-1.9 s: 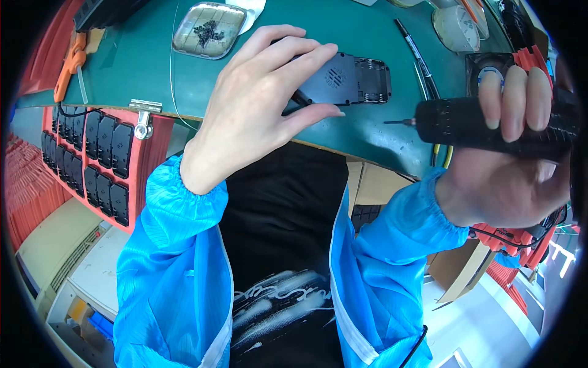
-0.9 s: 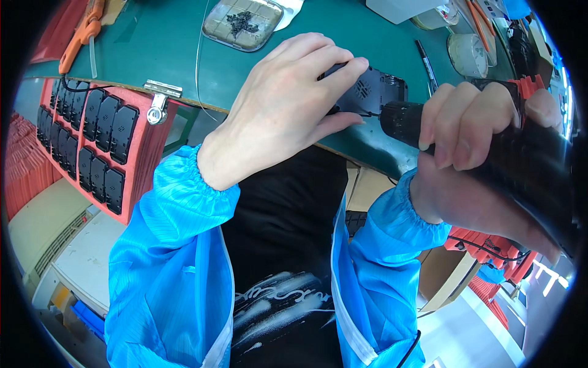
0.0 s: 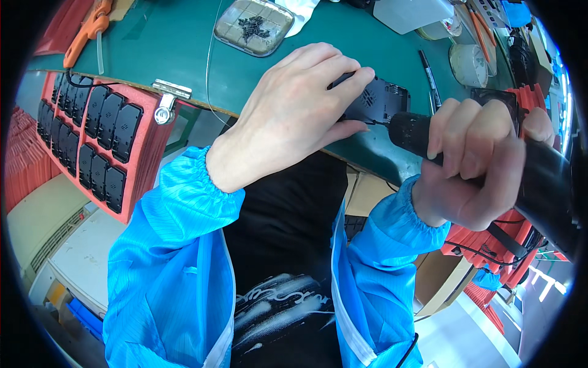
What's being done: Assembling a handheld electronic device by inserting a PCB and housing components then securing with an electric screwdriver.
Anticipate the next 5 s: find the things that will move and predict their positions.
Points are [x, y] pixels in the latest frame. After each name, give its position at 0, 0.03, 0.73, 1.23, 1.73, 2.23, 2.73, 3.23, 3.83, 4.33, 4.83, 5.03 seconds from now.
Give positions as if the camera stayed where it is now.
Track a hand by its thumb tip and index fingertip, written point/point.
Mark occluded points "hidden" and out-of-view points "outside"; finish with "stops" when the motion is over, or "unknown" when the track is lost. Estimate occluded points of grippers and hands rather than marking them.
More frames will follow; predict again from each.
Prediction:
black handheld device: [364, 98] [363, 97] [366, 101] [367, 96] [368, 113] [368, 101] [373, 124] [327, 89] [308, 102] [270, 62] [281, 71] [280, 70]
black electric screwdriver: [496, 161] [496, 160] [514, 164] [511, 78] [506, 46] stops
left hand: [344, 123]/[376, 75] [344, 123]/[377, 75] [346, 123]/[378, 74] [348, 119]/[375, 78] [376, 120]/[346, 73] [325, 80]/[322, 61] [356, 114]/[353, 66] [332, 74]/[331, 48] [329, 130]/[313, 46] [300, 90]/[268, 5] [302, 111]/[265, 7] [303, 117]/[269, 10]
right hand: [528, 209]/[533, 96] [522, 191]/[531, 98] [540, 160]/[549, 123] [521, 59]/[522, 64] [385, 134]/[413, 109] [387, 145]/[419, 130] [394, 151]/[421, 135] [315, 159]/[335, 151] [369, 131]/[362, 132] [370, 121]/[359, 125] [366, 125]/[358, 128] [365, 125]/[356, 128]

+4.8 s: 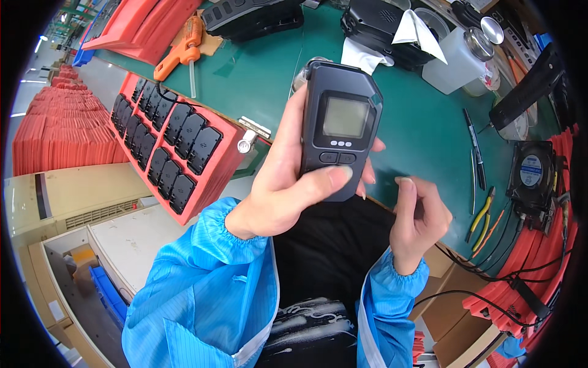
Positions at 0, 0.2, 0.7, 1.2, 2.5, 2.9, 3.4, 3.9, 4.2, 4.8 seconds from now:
black handheld device: [339, 131] [338, 130] [337, 127] [276, 128] hidden hidden hidden hidden hidden hidden
black handheld device: hidden hidden hidden hidden hidden hidden outside outside outside [412, 180]
left hand: [350, 163]/[331, 76] [349, 168]/[333, 79] [355, 160]/[336, 79] [285, 161]/[283, 85] [135, 79]/[137, 77] [86, 60]/[83, 61] outside outside outside [388, 204]/[406, 140]
right hand: [409, 179]/[403, 181] [408, 179]/[401, 181] [409, 177]/[402, 180] [416, 178]/[408, 181] [238, 215]/[234, 194] [201, 260]/[212, 276] [240, 287]/[282, 292] [356, 209]/[368, 196] [359, 205]/[386, 169] [412, 213]/[434, 174]

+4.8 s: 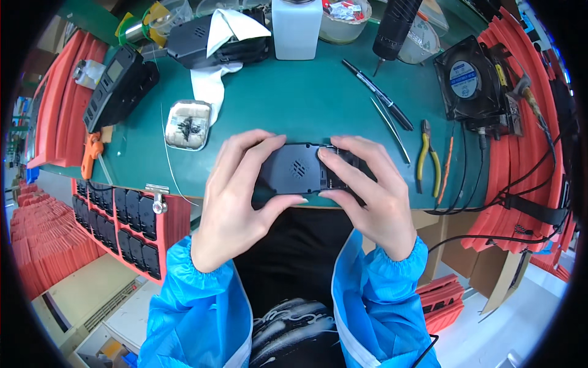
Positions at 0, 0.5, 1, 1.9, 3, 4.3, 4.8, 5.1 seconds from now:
black electric screwdriver: [400, 18] [413, 9] [499, 167] [451, 152] [463, 216] [460, 204] [451, 239] [421, 181]
left hand: [298, 204]/[278, 135] [294, 199]/[290, 145] [292, 191]/[290, 143] [293, 194]/[292, 143] [239, 153]/[232, 141] [301, 195]/[305, 141] [317, 195]/[314, 165] [232, 149]/[224, 143]
right hand: [334, 199]/[329, 152] outside unknown

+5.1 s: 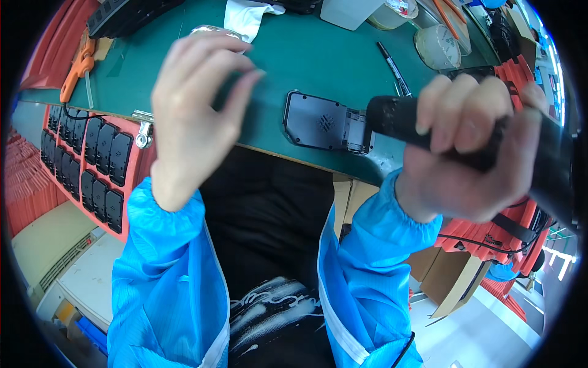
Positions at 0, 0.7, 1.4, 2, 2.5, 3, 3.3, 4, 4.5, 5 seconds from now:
black electric screwdriver: [482, 143] [457, 94] [480, 152] [465, 180] [449, 192] [467, 196] [483, 159] [416, 61] [433, 56] [463, 146]
left hand: [255, 86]/[254, 74] [317, 154]/[328, 101] [320, 127]/[325, 101] [310, 150]/[333, 95] [313, 155]/[340, 103] [320, 157]/[337, 123] [242, 82]/[241, 62] [303, 155]/[312, 115] [303, 153]/[312, 116] [264, 98]/[260, 83]
right hand: [531, 149]/[527, 74] [455, 54]/[453, 29] [559, 175]/[553, 96] [480, 186]/[493, 95] [447, 160]/[457, 141] [510, 204]/[517, 111] [546, 185]/[546, 85] [450, 33]/outside outside unknown

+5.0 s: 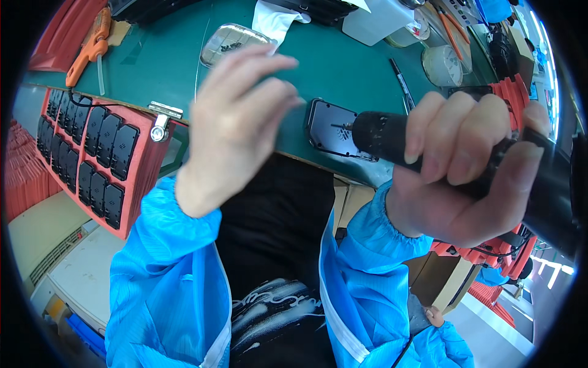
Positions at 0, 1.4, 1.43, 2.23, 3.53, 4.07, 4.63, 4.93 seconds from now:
black electric screwdriver: [473, 158] [432, 107] [437, 105] [493, 130] [493, 60] [467, 42] [458, 37] [461, 32]
left hand: [289, 101]/[290, 87] [316, 138]/[336, 110] [317, 138]/[336, 110] [234, 56]/[251, 37] [315, 157]/[343, 110] [316, 156]/[342, 110] unknown
right hand: [535, 175]/[539, 90] [341, 110]/[419, 65] [341, 112]/[421, 67] [450, 109]/[516, 74] [484, 19]/[484, 29] [464, 5]/[463, 18] [452, 3]/[459, 18] [451, 5]/[461, 19]

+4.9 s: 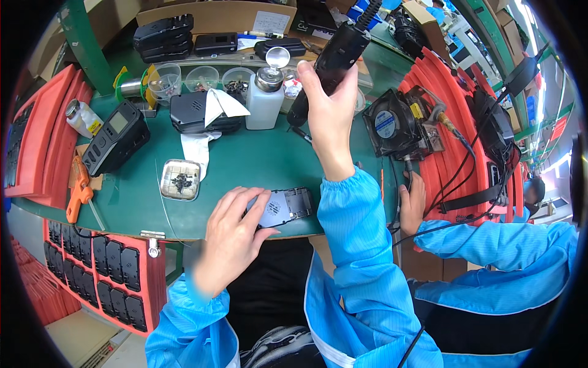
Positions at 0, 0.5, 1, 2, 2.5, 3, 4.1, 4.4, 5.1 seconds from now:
right hand: [302, 62]/[322, 61] [409, 178]/[435, 154] [400, 190]/[408, 173] [399, 190]/[410, 171] [399, 189]/[407, 173] [413, 206]/[416, 188] [417, 254]/[417, 235] [422, 271]/[423, 252] [446, 295]/[452, 283]

